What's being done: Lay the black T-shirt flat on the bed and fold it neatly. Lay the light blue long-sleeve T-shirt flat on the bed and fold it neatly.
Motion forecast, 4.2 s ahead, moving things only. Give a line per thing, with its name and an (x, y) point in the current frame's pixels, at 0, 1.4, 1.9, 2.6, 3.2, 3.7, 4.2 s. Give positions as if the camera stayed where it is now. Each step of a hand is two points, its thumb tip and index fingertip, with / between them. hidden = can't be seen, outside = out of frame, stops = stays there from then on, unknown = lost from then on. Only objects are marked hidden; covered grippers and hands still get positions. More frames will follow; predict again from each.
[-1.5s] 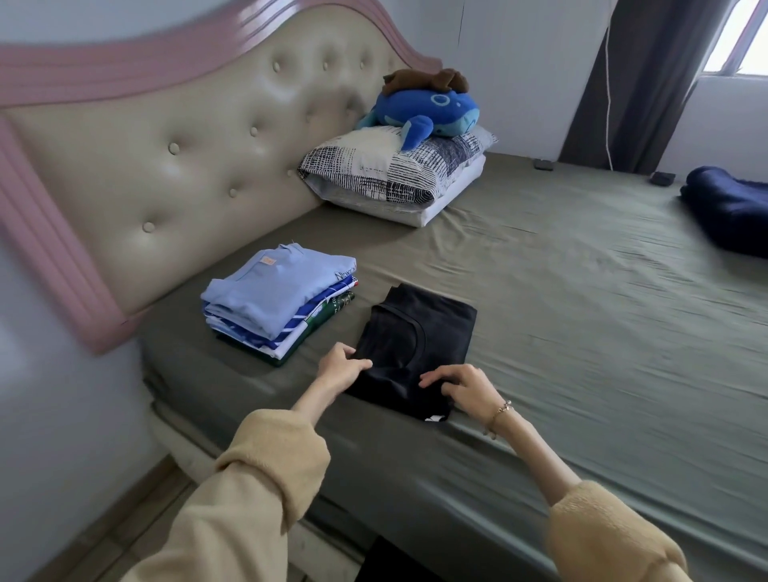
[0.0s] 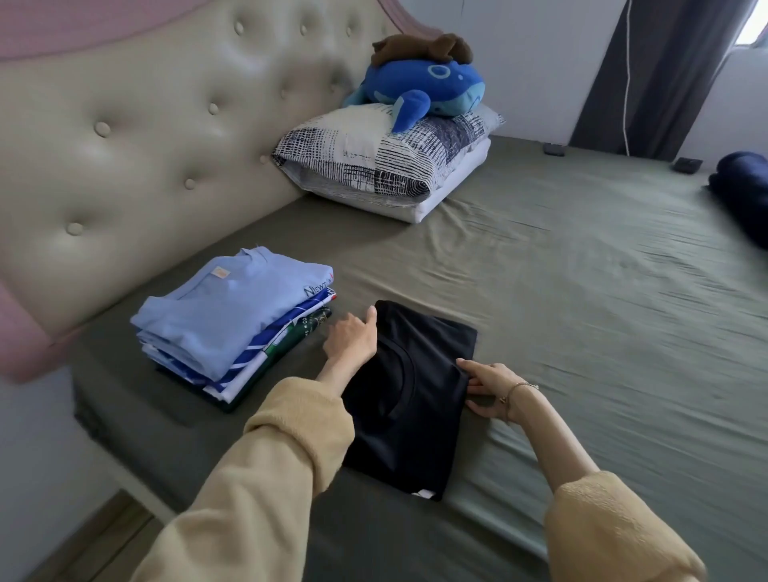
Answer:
folded black T-shirt: (406, 396) (336, 398) (342, 395) stops
left hand: (369, 306)/(349, 323) (282, 379)/(261, 365) (528, 403)/(509, 368) outside outside outside outside
right hand: (450, 360)/(462, 376) (419, 366)/(426, 352) (620, 429)/(612, 407) outside outside outside outside

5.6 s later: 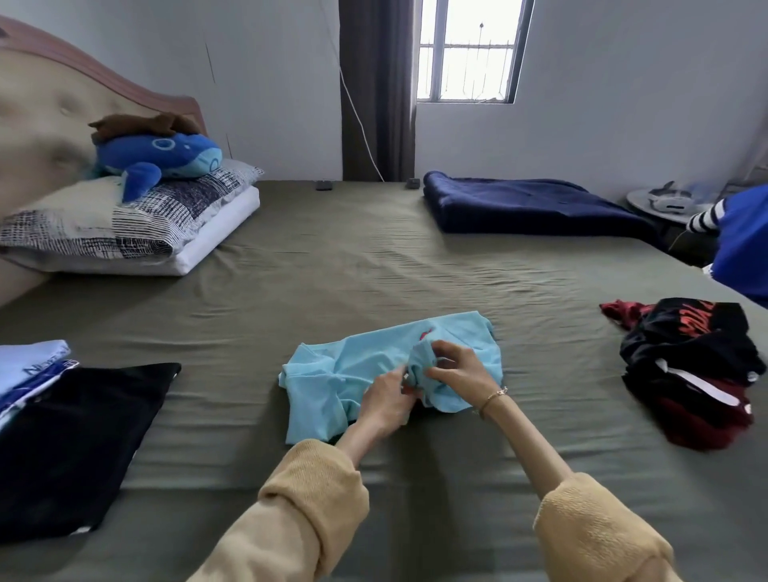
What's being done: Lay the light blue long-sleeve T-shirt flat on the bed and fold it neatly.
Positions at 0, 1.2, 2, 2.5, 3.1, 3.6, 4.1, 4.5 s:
light blue T-shirt with orange logo: (384, 366) (404, 365) (400, 374) (359, 362) (355, 372) (357, 350) (378, 274) (385, 351)
left hand: (422, 388)/(414, 375) (397, 332)/(395, 308) (421, 318)/(420, 318) (296, 286)/(302, 277) (273, 362)/(277, 331) (310, 280)/(320, 276) (271, 159)/(282, 164) (300, 276)/(299, 303)
right hand: (425, 373)/(418, 351) (417, 410)/(449, 381) (430, 345)/(449, 309) (370, 394)/(378, 375) (344, 357)/(351, 353) (383, 340)/(384, 342) (470, 215)/(447, 229) (452, 286)/(462, 304)

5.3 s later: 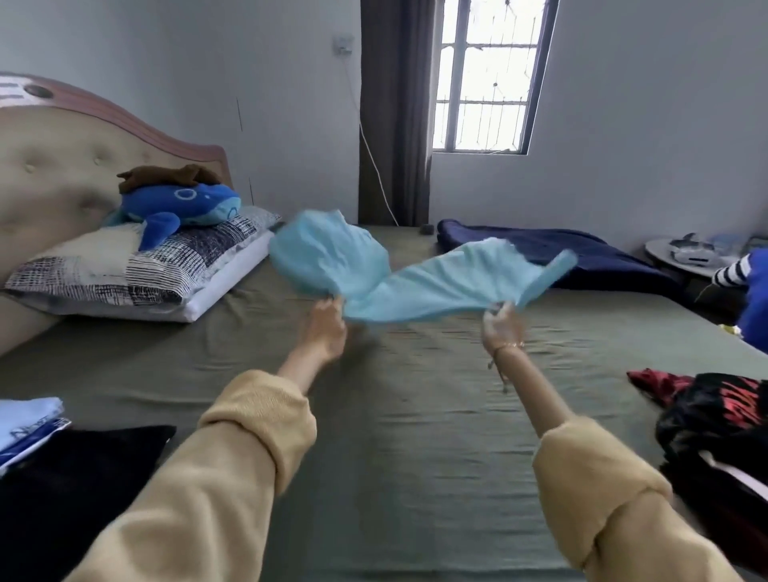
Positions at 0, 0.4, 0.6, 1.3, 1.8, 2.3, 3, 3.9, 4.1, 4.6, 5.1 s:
light blue T-shirt with orange logo: (414, 282) (407, 392) (404, 401) (421, 450) (412, 449) (415, 454) (383, 445) (379, 451) (379, 453) (376, 458) (374, 462)
left hand: (337, 314)/(344, 298) (321, 447)/(333, 439) (324, 462)/(328, 457) (328, 521)/(318, 521) (297, 474)/(313, 479) (279, 447)/(272, 452) (209, 480)/(191, 485) (201, 536)/(192, 524) (186, 521)/(195, 516) (187, 521)/(176, 536) outside/(158, 581)
right hand: (489, 311)/(495, 305) (484, 444)/(491, 454) (501, 447)/(506, 436) (592, 532)/(595, 522) (416, 485)/(405, 480) (284, 484)/(285, 467) (256, 521)/(244, 486) (243, 546)/(242, 522) (230, 519)/(242, 511) outside/(226, 538) (233, 572)/(236, 564)

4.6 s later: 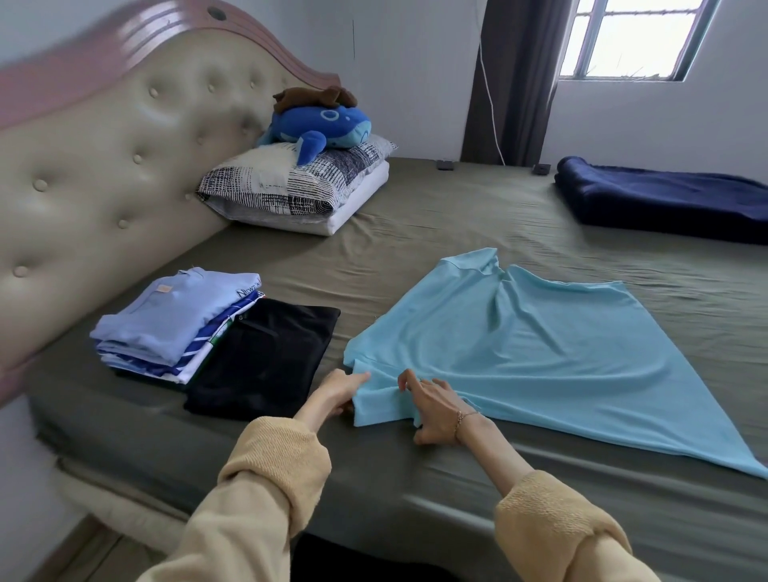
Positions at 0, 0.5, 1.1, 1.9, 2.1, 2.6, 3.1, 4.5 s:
light blue T-shirt with orange logo: (534, 350) (534, 352) (536, 355) (532, 355) (533, 356) (531, 354) (550, 367) (523, 368)
left hand: (369, 372)/(358, 383) (359, 410)/(357, 405) (368, 415)/(349, 351) (453, 410)/(452, 391) (476, 416)/(472, 394) (616, 437)/(611, 422) (671, 474)/(661, 460) (640, 379)/(639, 374)
right hand: (417, 430)/(403, 389) (409, 413)/(408, 409) (429, 407)/(423, 409) (587, 435)/(566, 423) (612, 428)/(599, 426) (730, 449)/(757, 458) outside (706, 389)/(733, 382)

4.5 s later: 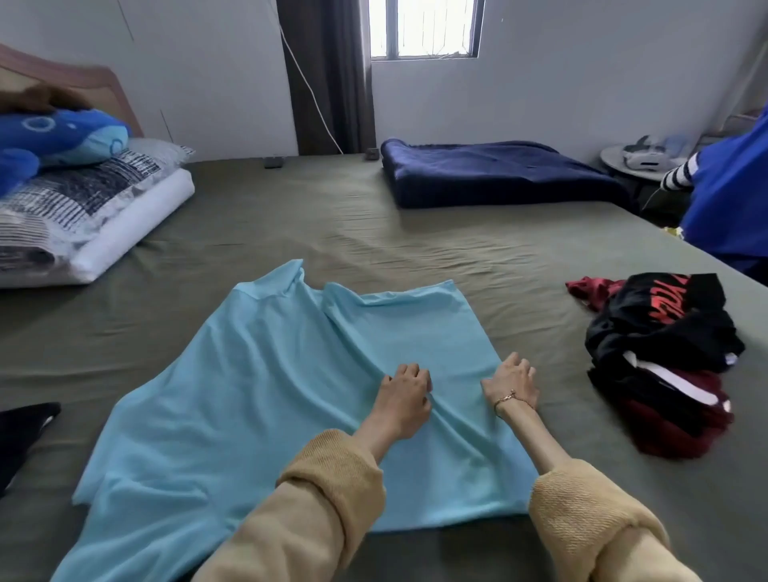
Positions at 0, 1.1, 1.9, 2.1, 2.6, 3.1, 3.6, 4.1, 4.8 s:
light blue T-shirt with orange logo: (312, 408) (344, 358) (350, 374) (339, 388) (341, 402) (343, 405) (335, 410) (331, 416) (325, 424)
left hand: (424, 388)/(427, 379) (464, 306)/(452, 286) (483, 359)/(476, 333) (497, 429)/(490, 411) (559, 509)/(528, 472) (540, 490)/(530, 482) (341, 517)/(360, 500) (225, 526)/(246, 492) (171, 524)/(181, 506)
right hand: (488, 375)/(510, 360) (478, 286)/(483, 285) (507, 324)/(515, 328) (514, 358)/(526, 366) (538, 432)/(559, 450) (564, 461)/(577, 457) (590, 493)/(582, 473) (549, 503)/(524, 467) (459, 473)/(444, 457)

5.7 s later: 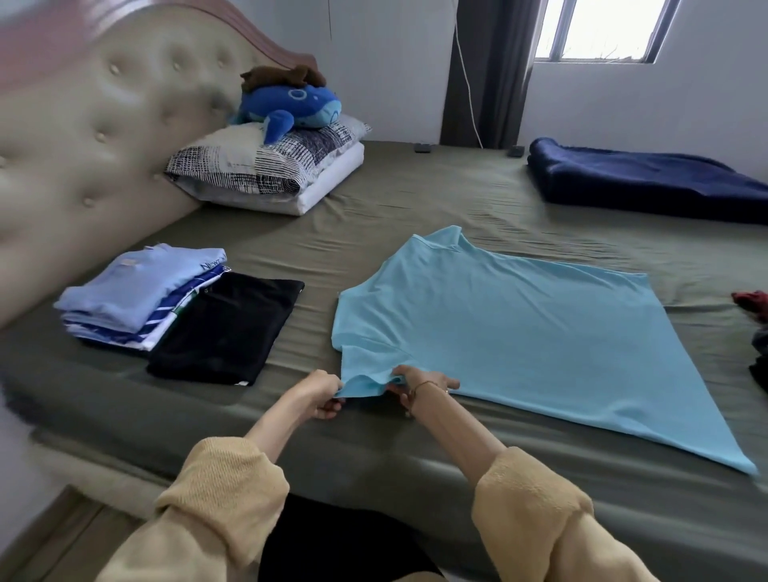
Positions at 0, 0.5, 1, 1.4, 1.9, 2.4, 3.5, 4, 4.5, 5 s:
light blue T-shirt with orange logo: (510, 330) (513, 335) (508, 330) (491, 317) (470, 302) (456, 290) (457, 286) (458, 295) (459, 296) (452, 293)
left hand: (334, 387)/(347, 393) (344, 407)/(345, 410) (349, 330)/(346, 330) (365, 272)/(370, 275) (403, 264)/(392, 261) (385, 251)/(372, 254) (432, 232)/(423, 247) (424, 239)/(418, 250) (434, 231)/(427, 238) (425, 219)/(418, 231)
right hand: (394, 372)/(433, 375) (422, 395)/(434, 393) (424, 338)/(444, 349) (435, 293)/(434, 294) (417, 266)/(417, 270) (414, 249)/(421, 257) (441, 230)/(448, 239) (461, 239)/(460, 234) (454, 240)/(458, 240) (463, 228)/(468, 233)

